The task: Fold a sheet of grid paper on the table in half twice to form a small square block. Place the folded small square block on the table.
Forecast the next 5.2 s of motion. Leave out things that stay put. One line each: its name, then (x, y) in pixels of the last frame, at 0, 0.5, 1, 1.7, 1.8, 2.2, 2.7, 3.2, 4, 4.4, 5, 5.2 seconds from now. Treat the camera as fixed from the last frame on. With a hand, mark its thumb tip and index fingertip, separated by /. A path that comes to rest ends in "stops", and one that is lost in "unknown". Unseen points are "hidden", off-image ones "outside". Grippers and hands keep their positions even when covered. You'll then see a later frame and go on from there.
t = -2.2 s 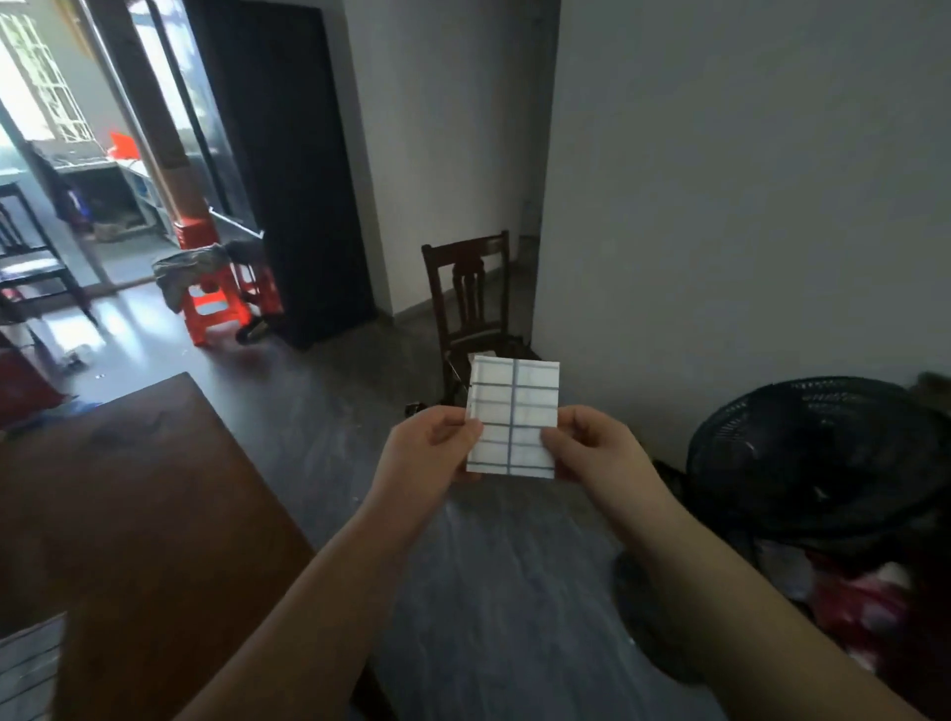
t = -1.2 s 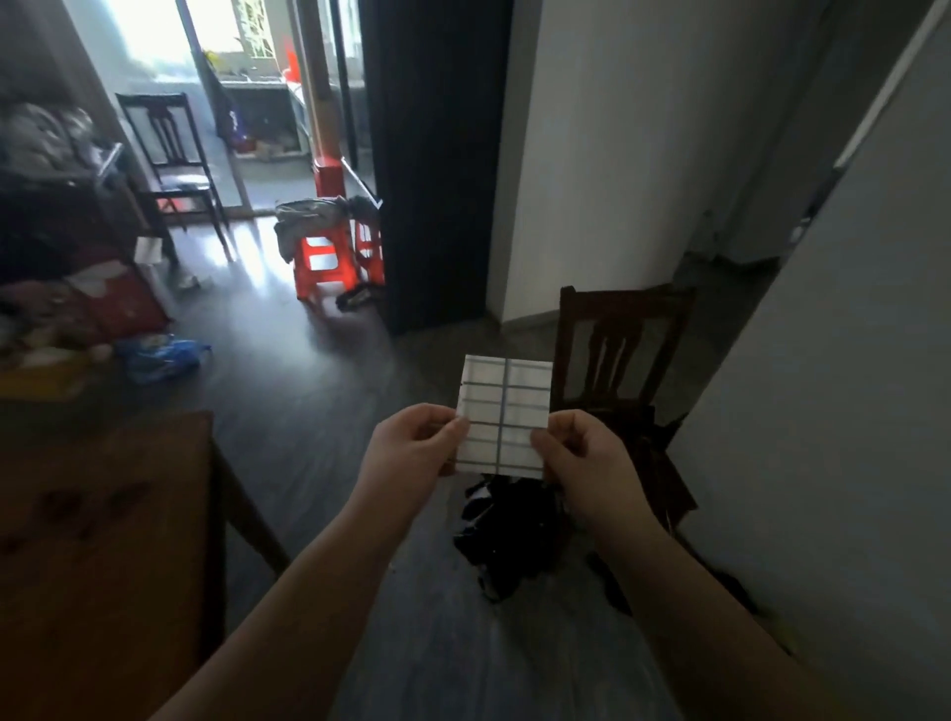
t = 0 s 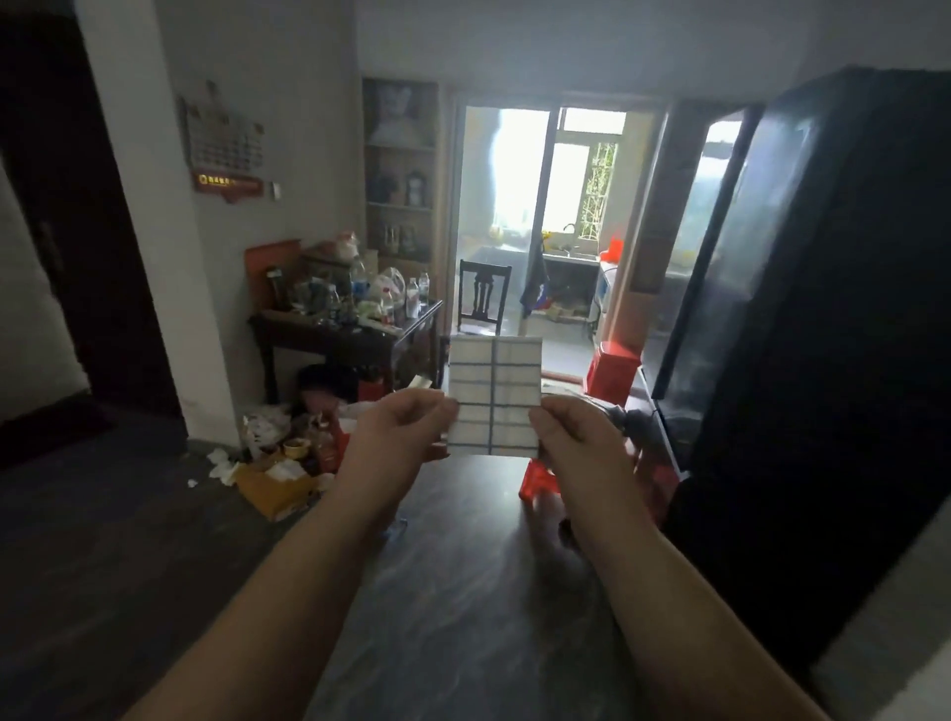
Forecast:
small folded grid paper block: (493, 395) (321, 336) (81, 426) outside outside outside outside outside stops
left hand: (449, 402)/(459, 412) (295, 348)/(301, 351) (67, 449)/(79, 449) outside outside outside outside outside outside unknown
right hand: (534, 414)/(524, 410) (343, 340)/(340, 342) (121, 401)/(122, 405) outside outside outside outside outside outside unknown

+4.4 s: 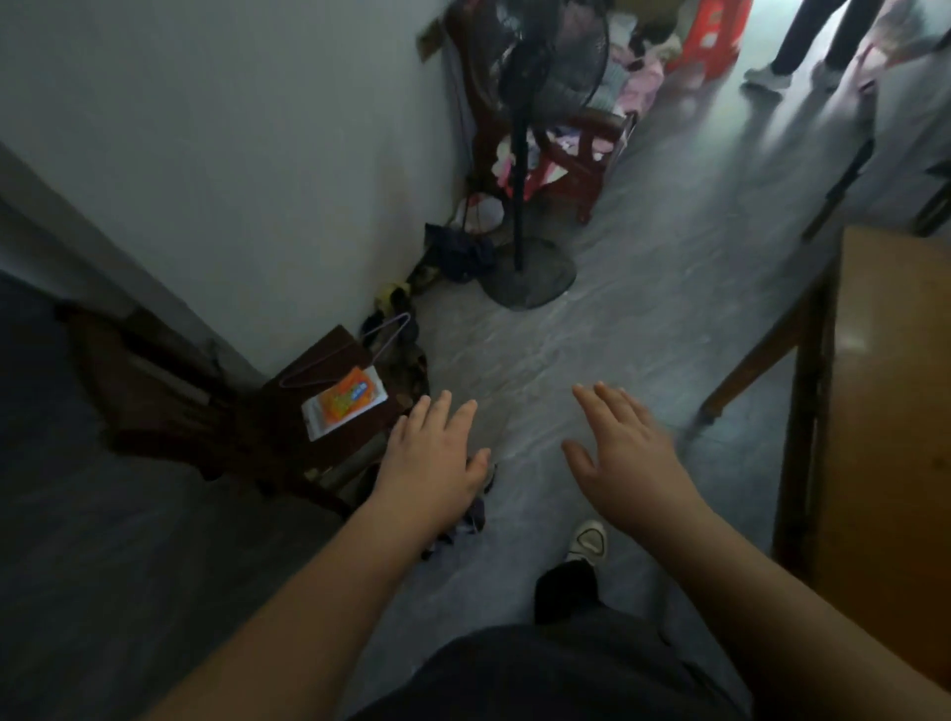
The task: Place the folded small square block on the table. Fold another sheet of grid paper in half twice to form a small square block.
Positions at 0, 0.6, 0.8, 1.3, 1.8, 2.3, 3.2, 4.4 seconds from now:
left hand: (489, 443)/(470, 389) (654, 202)/(645, 172) (669, 157)/(664, 133) (724, 64)/(726, 48) (880, 18)/(887, 4) outside outside outside
right hand: (565, 436)/(582, 380) (698, 214)/(720, 187) (710, 166)/(734, 144) (766, 77)/(792, 68) (921, 34)/(950, 29) outside outside outside

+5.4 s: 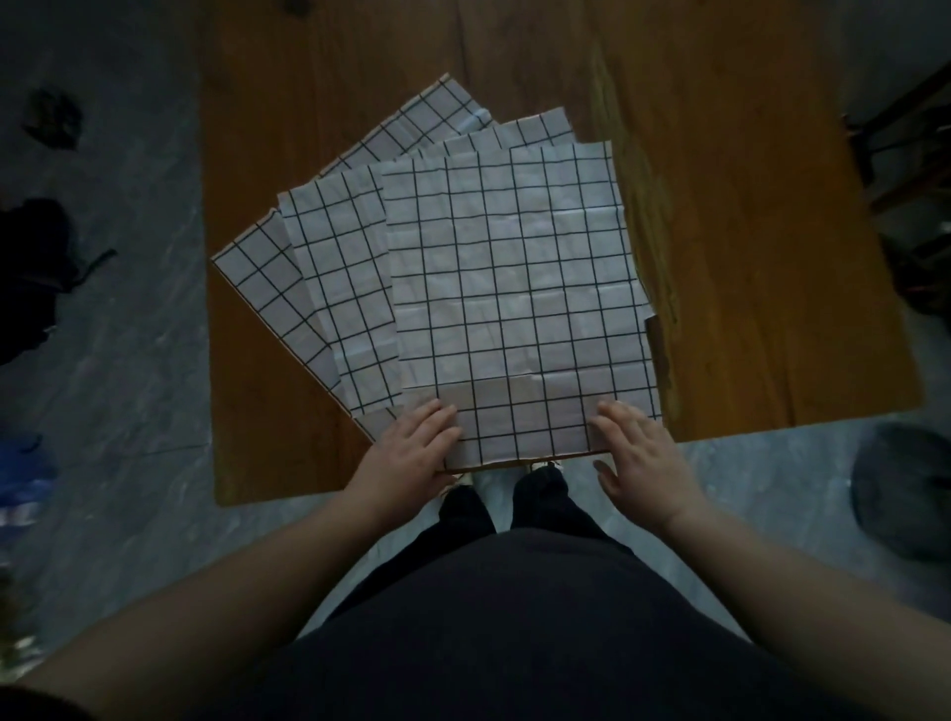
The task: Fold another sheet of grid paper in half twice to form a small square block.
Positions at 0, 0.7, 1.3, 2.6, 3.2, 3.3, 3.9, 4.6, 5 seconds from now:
white grid paper sheet: (516, 302) (517, 288) (518, 246) (525, 232) (523, 233) (521, 229) (502, 249) (695, 112) outside
left hand: (452, 480)/(457, 426) (437, 385)/(445, 384) (419, 186)/(424, 132) (431, 302)/(447, 255) (413, 289)/(412, 287) (416, 283)/(416, 281) (409, 241)/(415, 238) outside unknown
right hand: (599, 466)/(598, 419) (623, 394)/(615, 389) (603, 179)/(598, 188) (559, 338)/(553, 304) (542, 307)/(539, 297) (531, 310)/(534, 288) (521, 285)/(512, 286) outside unknown

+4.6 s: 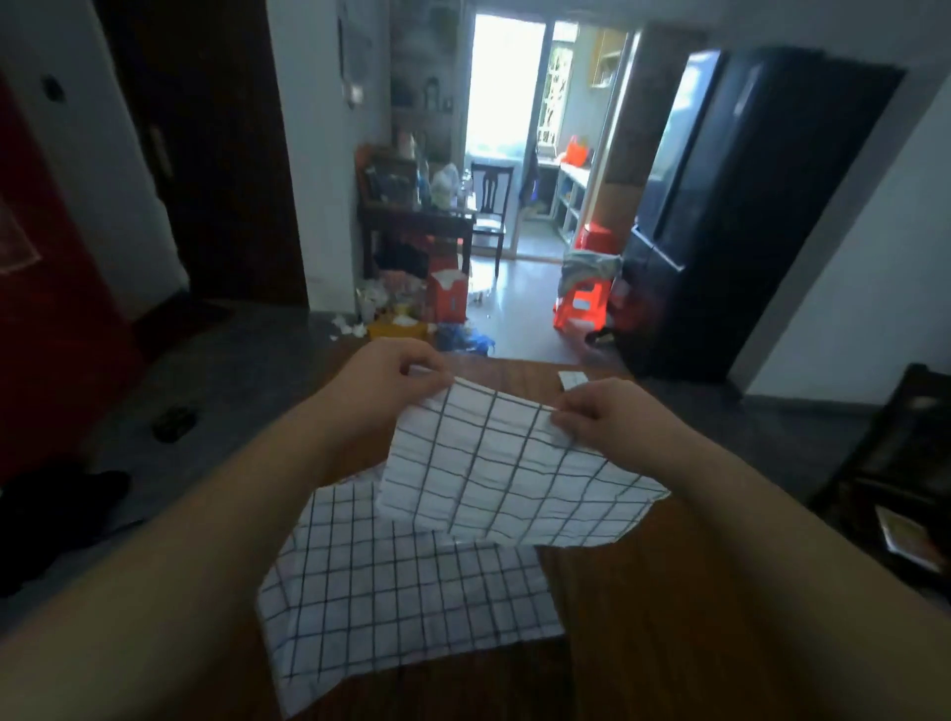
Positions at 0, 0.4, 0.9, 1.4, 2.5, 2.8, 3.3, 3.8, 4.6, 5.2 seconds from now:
white grid paper sheet: (513, 468) (684, 435) (796, 371) (778, 311) (846, 365) (827, 360) (756, 338) (741, 375) (752, 445) (777, 458)
left hand: (450, 378)/(453, 386) (726, 333)/(688, 335) (877, 201)/(790, 224) (835, 112)/(777, 135) (864, 170)/(842, 177) (722, 147)/(675, 178) (662, 141)/(625, 168) (662, 198)/(656, 203) (799, 301)/(780, 306) (844, 310)/(831, 287)
right hand: (552, 415)/(561, 429) (713, 326)/(732, 347) (868, 203)/(871, 238) outside (924, 173)/outside (899, 191)/(932, 234) (834, 224)/(887, 251) (846, 256)/(859, 294) (818, 305)/(813, 321) (860, 333)/(870, 312)

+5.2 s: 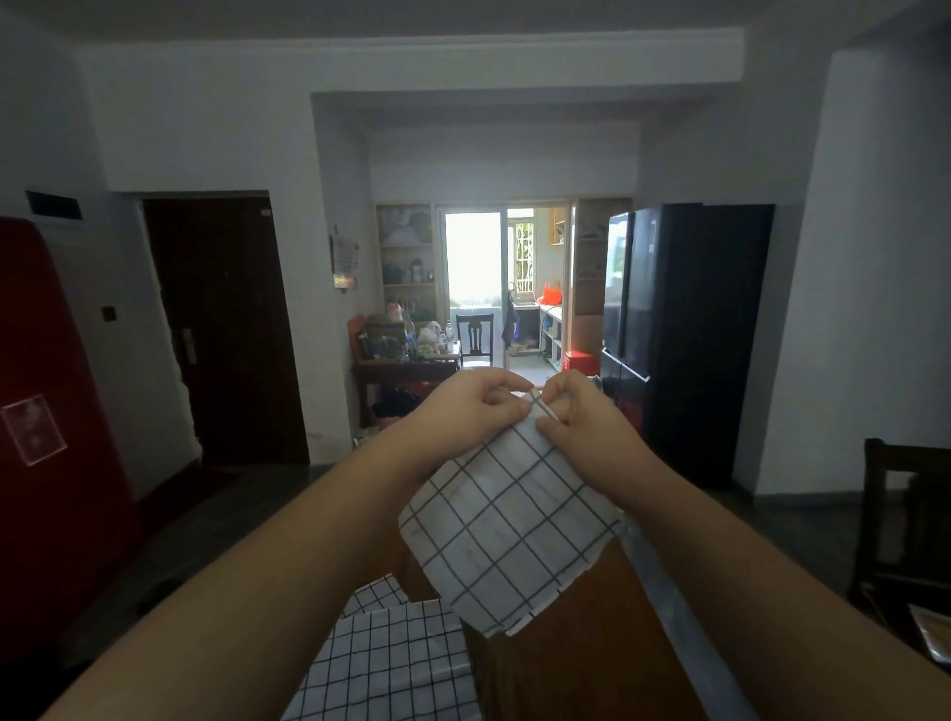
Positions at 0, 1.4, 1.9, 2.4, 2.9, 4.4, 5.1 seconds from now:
white grid paper sheet: (510, 520) (513, 519) (528, 478) (525, 456) (513, 463) (526, 462) (521, 501)
left hand: (528, 404)/(532, 390) (513, 392)/(519, 393) (499, 365)/(517, 361) (468, 337)/(481, 326) (461, 339)/(478, 331) (468, 338)/(479, 333) (507, 358)/(511, 343)
right hand: (541, 418)/(541, 404) (547, 419)/(542, 415) (575, 407)/(577, 429) (595, 372)/(591, 376) (590, 379)/(591, 368) (602, 360)/(585, 356) (510, 379)/(538, 400)

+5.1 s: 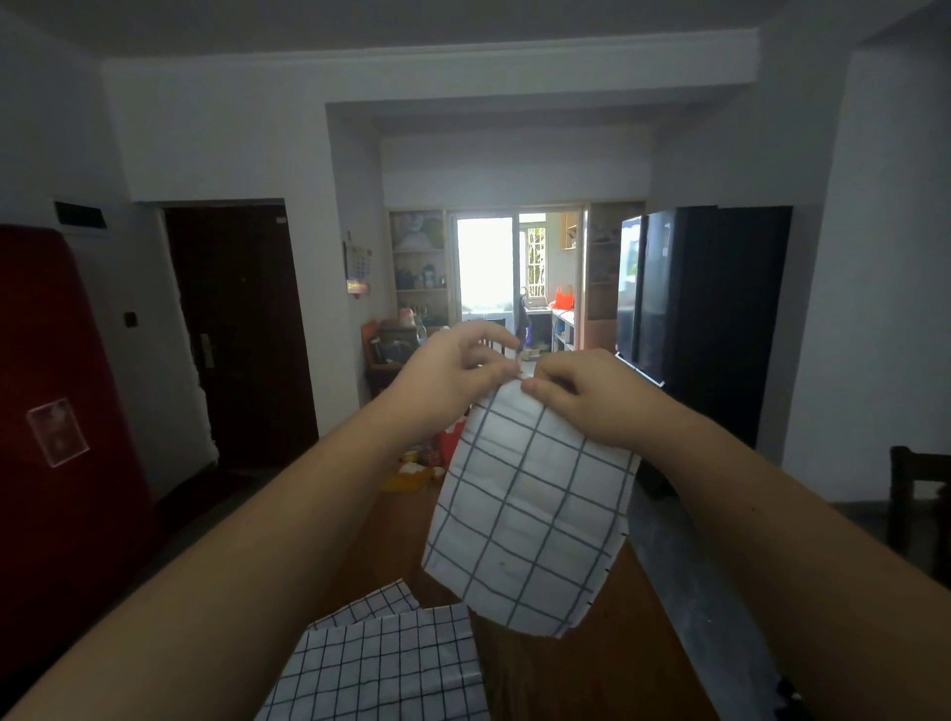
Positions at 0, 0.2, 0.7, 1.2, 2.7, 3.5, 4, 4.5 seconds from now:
white grid paper sheet: (532, 508) (542, 497) (544, 455) (551, 435) (538, 426) (537, 433) (492, 464) (511, 477)
left hand: (517, 363)/(521, 348) (509, 395)/(519, 397) (494, 414)/(502, 426) (465, 470)/(477, 398) (445, 375)/(455, 354) (442, 375)/(455, 379) (438, 367)/(445, 369) (424, 434)/(433, 430)
right hand: (521, 384)/(549, 405) (539, 365)/(550, 387) (585, 341)/(590, 371) (615, 334)/(611, 366) (624, 363)/(604, 381) (627, 373)/(610, 392) (582, 394)/(569, 395) (558, 392)/(551, 397)

